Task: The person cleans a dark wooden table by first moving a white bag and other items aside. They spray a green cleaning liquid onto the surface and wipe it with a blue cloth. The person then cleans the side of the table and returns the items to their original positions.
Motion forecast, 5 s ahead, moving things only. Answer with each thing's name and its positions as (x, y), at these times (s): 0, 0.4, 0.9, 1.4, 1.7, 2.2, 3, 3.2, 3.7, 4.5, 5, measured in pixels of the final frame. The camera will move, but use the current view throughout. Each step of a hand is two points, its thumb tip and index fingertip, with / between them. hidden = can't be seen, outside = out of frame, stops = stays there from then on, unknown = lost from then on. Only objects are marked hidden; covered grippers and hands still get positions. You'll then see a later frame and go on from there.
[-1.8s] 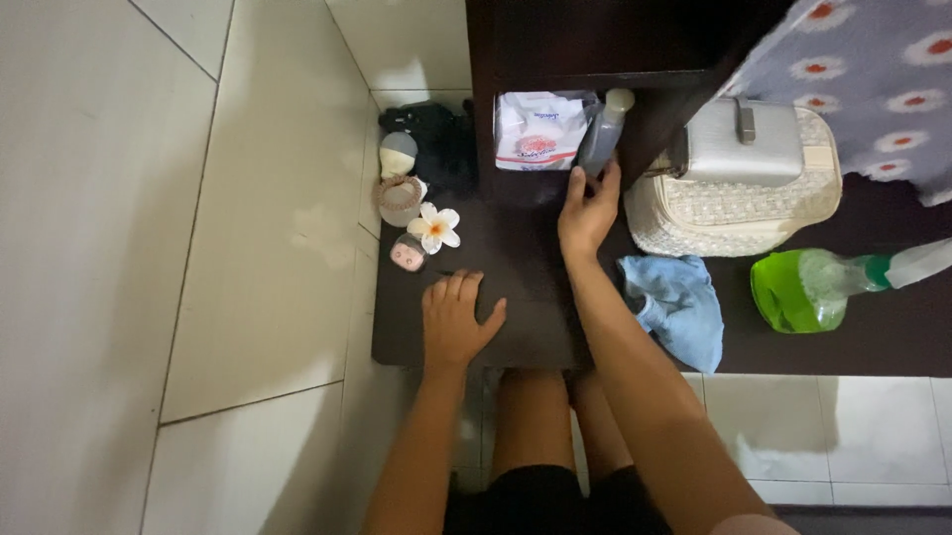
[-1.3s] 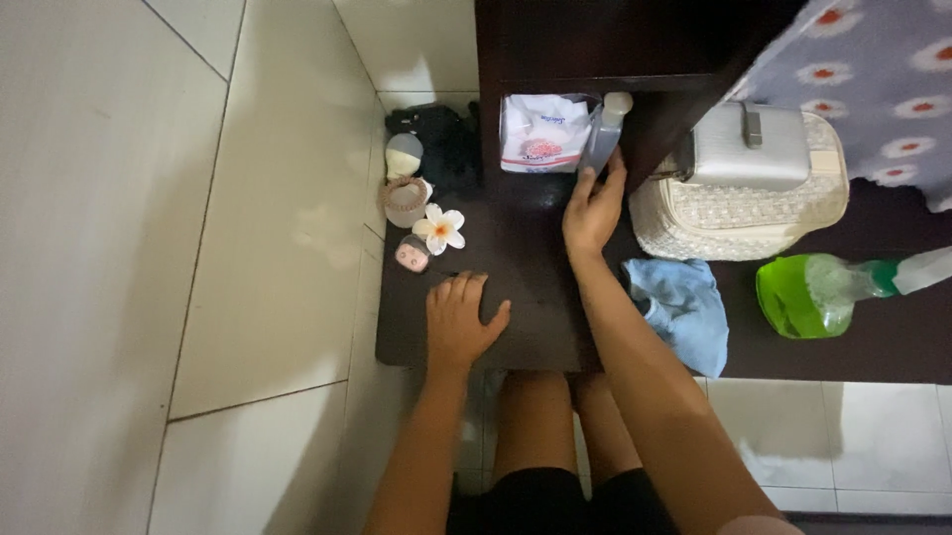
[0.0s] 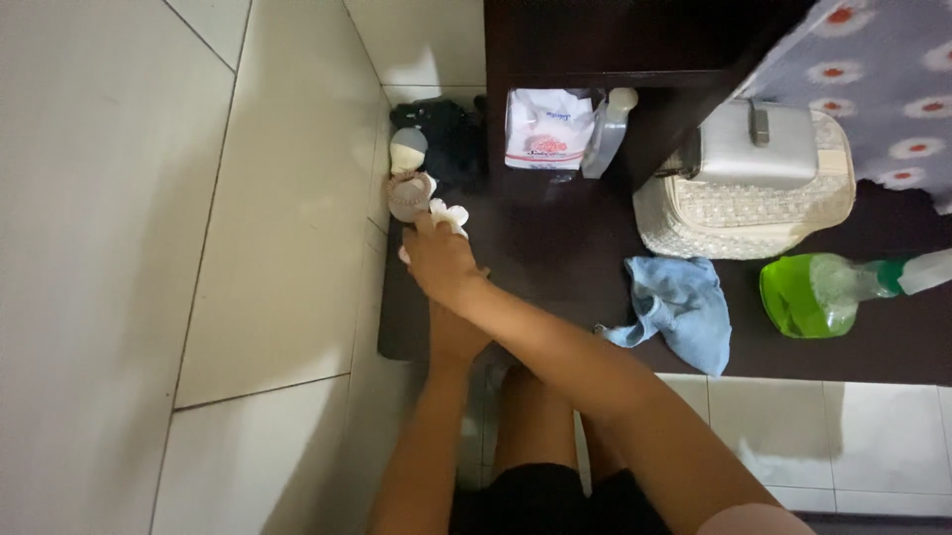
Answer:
small pink case: (406, 253) (460, 221) (609, 179) (607, 165) (610, 161) stops
white flower hair clip: (448, 217) (448, 217) (448, 217) (448, 217) (448, 217) (448, 217) (581, 108) (550, 100) stops
pair of small silver earrings: hidden hidden hidden hidden hidden hidden (444, 214) (444, 214) (444, 214) (448, 247) (500, 234)
left hand: (513, 302)/(479, 273) (511, 303)/(484, 270) (507, 296)/(482, 267) (508, 293)/(485, 265) (508, 292)/(487, 265) (508, 291)/(484, 263) (501, 287)/(475, 260) (502, 286)/(476, 261) (455, 282)/(422, 237) (453, 270)/(422, 240) (454, 268)/(424, 238)
right hand: (413, 262)/(410, 229) (440, 235)/(464, 213) (597, 188)/(622, 175) (578, 193)/(610, 161) (574, 167)/(613, 143) (569, 185)/(582, 170) (570, 117)/(609, 103) (563, 89)/(570, 83) (456, 246)/(452, 232) (455, 256)/(448, 245) (501, 237)/(494, 231)

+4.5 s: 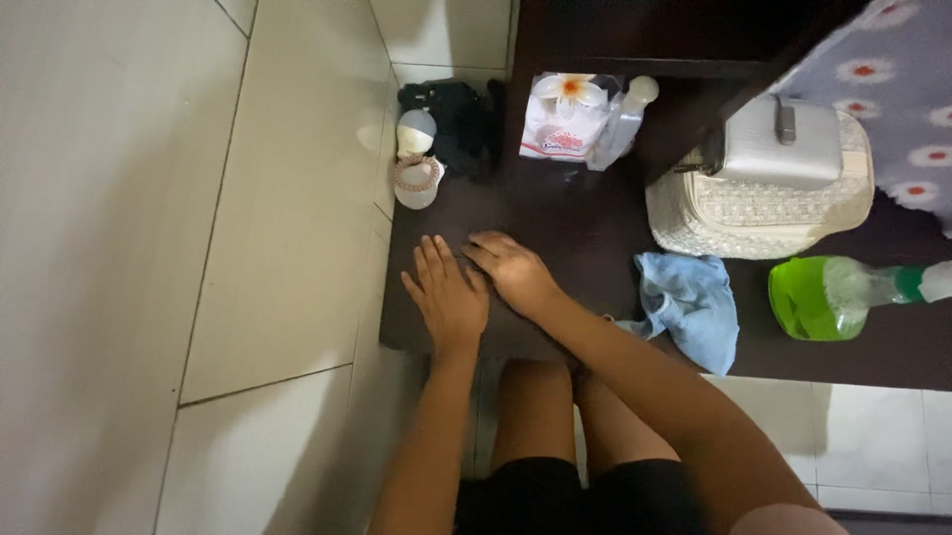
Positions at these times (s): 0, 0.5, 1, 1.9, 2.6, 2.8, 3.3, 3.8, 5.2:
pair of small silver earrings: (467, 250) (518, 238) (547, 187) hidden hidden hidden hidden hidden hidden
blue cloth: (690, 306) (690, 306) (690, 306) (690, 306) (699, 317) (665, 329) (641, 355) (641, 355) (650, 350)
left hand: (469, 272)/(439, 241) (471, 271)/(441, 239) (471, 269)/(441, 237) (474, 271)/(443, 238) (478, 278)/(451, 244) (492, 294)/(492, 269) (580, 417)/(568, 389) (607, 451)/(595, 426) (573, 399)/(574, 386)
right hand: (474, 259)/(466, 247) (519, 242)/(512, 235) (544, 190)/(541, 179) (461, 183)/(456, 177) (660, 334)/(684, 295) (678, 355)/(686, 335) (681, 348)/(697, 325) (805, 297)/(844, 274) (725, 362)/(732, 346)

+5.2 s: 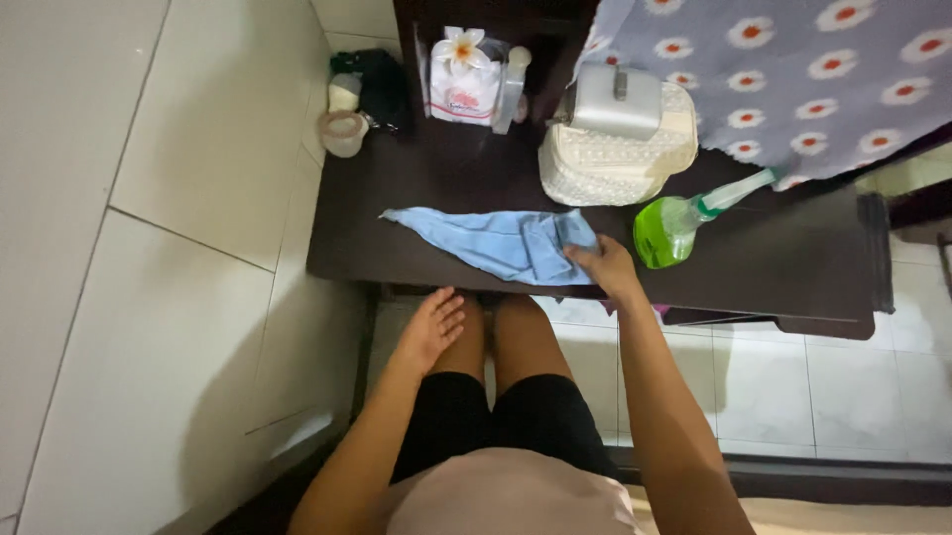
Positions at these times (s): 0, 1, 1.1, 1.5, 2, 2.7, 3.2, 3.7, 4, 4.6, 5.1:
blue cloth: (506, 245) (478, 250) (479, 250) (465, 254) (513, 246) (480, 249) (489, 274) (520, 241) (525, 239) (555, 206) outside
spray bottle of green cleaner: (680, 223) (680, 223) (680, 223) (680, 223) (680, 223) (680, 223) (678, 240) (584, 355) (592, 371) (654, 263) (744, 80)
left hand: (441, 293)/(451, 290) (405, 254)/(405, 258) (401, 248)/(399, 256) (400, 265)/(387, 262) (503, 269)/(499, 244) (474, 258)/(465, 254) (482, 285)/(469, 266) (509, 269)/(488, 229) (511, 263)/(497, 224) (526, 219)/(543, 205) outside
right hand: (564, 252)/(578, 245) (544, 266)/(554, 249) (520, 270)/(539, 253) (492, 250)/(503, 239) (553, 265)/(560, 253) (488, 290)/(496, 260) (694, 211)/(774, 198) (579, 322)/(570, 318) (573, 340)/(577, 340) (665, 245)/(700, 228) outside/(626, 39)

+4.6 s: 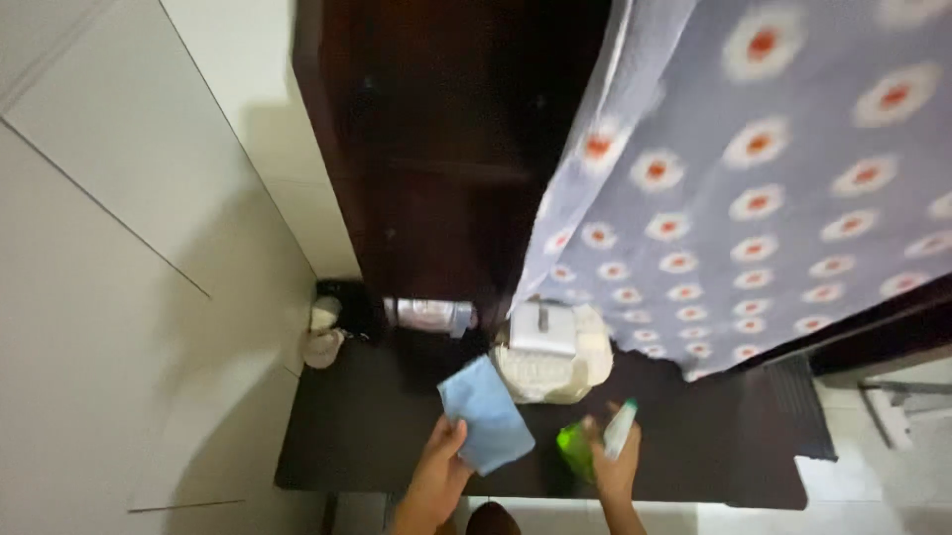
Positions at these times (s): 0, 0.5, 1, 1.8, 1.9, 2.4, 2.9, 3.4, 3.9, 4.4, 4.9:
blue cloth: (485, 415) (493, 321) (388, 194) (396, 209) (401, 195) (352, 212) (354, 225) (356, 222) (365, 201) hidden hidden
spray bottle of green cleaner: (592, 443) (577, 331) stops
left hand: (460, 428)/(477, 412) (463, 302)/(451, 287) (264, 100)/(229, 80) (261, 80)/(252, 75) (261, 82)/(253, 74) (270, 80)/(263, 79) (255, 116)/(271, 87) (268, 118)/(264, 97) (267, 96)/(257, 82) (257, 98)/(241, 80) (262, 86)/(246, 78)
right hand: (594, 431)/(621, 414) (563, 300)/(502, 328) (370, 229)/(387, 206) (421, 219)/(424, 214) (418, 196)/(414, 199) (365, 200)/(362, 209) (372, 205)/(374, 198) (369, 198)/(370, 208) (376, 188)/(379, 175) (383, 161)/(395, 153) (424, 162)/(434, 171)

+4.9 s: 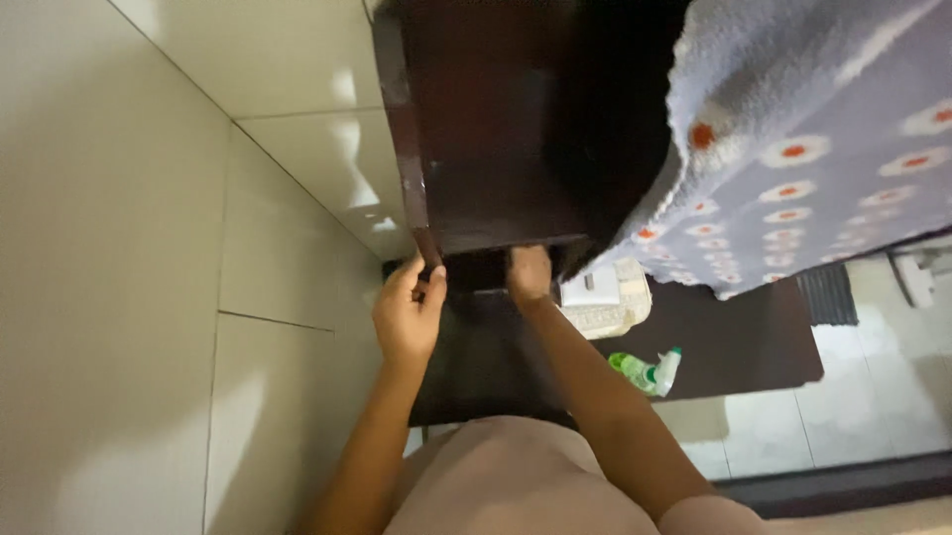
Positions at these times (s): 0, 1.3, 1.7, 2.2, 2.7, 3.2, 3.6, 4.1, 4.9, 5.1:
blue cloth: hidden (528, 267) (511, 272) (584, 202) (485, 194) (472, 174) (500, 205) (512, 201) (526, 160) (528, 178)
left hand: (440, 273)/(421, 260) (432, 282)/(420, 265) (436, 282)/(421, 264) (450, 294)/(421, 262) (436, 242)/(415, 207) (439, 239)/(416, 214) (432, 242)/(416, 219) stops
right hand: (510, 230)/(514, 227) (520, 283)/(533, 254) (516, 302)/(515, 291) (603, 283)/(590, 213) (488, 228)/(486, 219) (472, 193)/(469, 181) (506, 238)/(487, 200) (516, 227)/(500, 194) (522, 185)/(512, 158) (533, 201)/(527, 190)

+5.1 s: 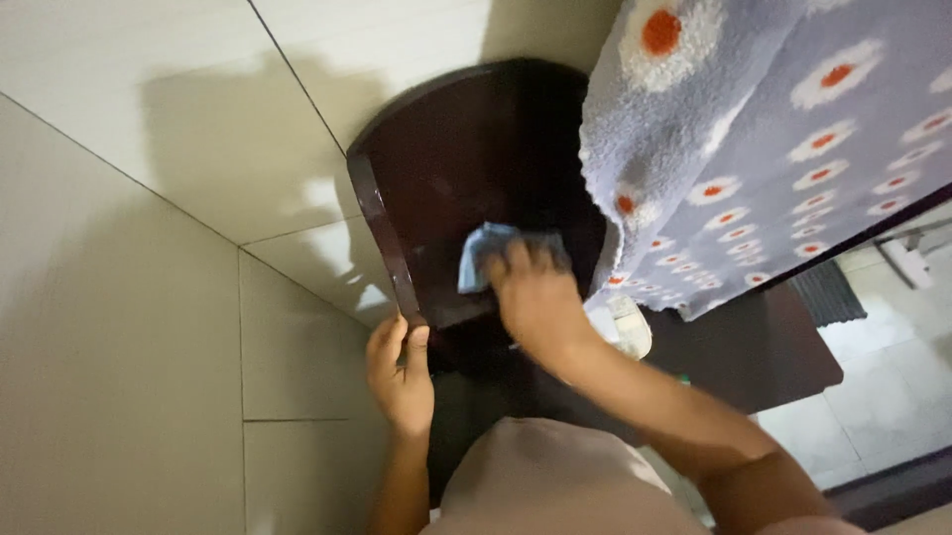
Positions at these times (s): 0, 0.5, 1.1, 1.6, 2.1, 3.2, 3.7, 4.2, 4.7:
blue cloth: (498, 256) (460, 253) (452, 255) (495, 243) (410, 254) (412, 290) (436, 212) (432, 309) (455, 329)
left hand: (427, 329)/(406, 314) (428, 325)/(408, 308) (427, 324)/(407, 306) (427, 324)/(407, 306) (418, 351)/(407, 308) (362, 406)/(359, 393) (380, 388)/(385, 371) (401, 341)/(409, 332) (400, 349)/(405, 313)
right hand: (506, 275)/(499, 265) (458, 266)/(445, 257) (458, 266)/(445, 261) (507, 252)/(494, 245) (430, 289)/(417, 243) (422, 336)/(383, 310) (463, 248)/(441, 202) (452, 343)/(435, 291) (474, 342)/(471, 284)

